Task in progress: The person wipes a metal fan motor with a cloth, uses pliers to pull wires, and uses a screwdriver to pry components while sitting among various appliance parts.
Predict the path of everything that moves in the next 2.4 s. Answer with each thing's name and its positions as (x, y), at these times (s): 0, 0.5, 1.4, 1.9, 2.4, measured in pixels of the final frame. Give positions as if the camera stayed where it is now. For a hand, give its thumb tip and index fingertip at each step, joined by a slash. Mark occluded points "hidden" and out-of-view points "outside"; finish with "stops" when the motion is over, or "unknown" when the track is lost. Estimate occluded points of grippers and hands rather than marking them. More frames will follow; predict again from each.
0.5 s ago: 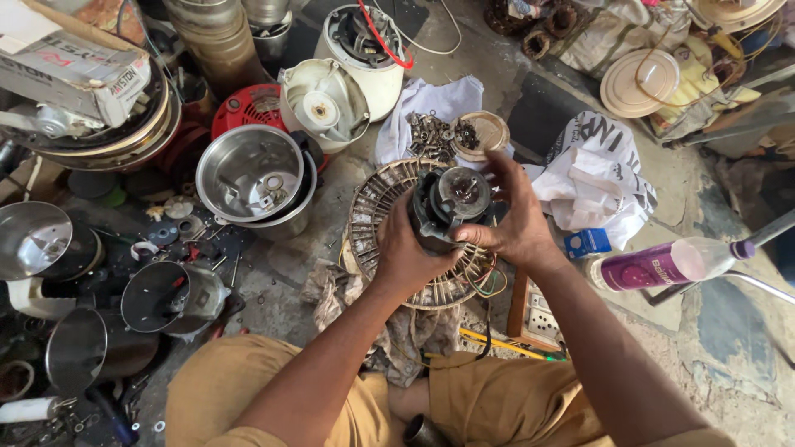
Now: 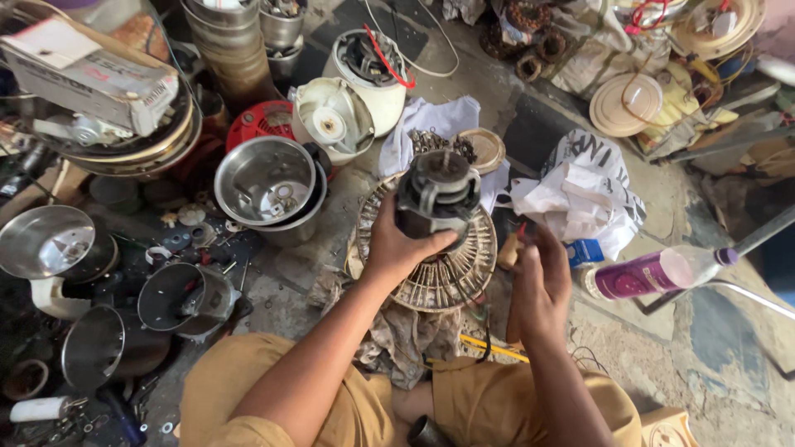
metal electric motor with wires: (437, 199) (430, 225) (444, 279) stops
left hand: (454, 236)/(421, 185) (406, 217)/(418, 193) (433, 315)/(452, 240) (433, 320)/(460, 246) (432, 317)/(459, 243)
right hand: (532, 251)/(540, 227) (509, 253)/(508, 232) (481, 298)/(471, 242) (467, 280)/(465, 247) (495, 286)/(493, 286)

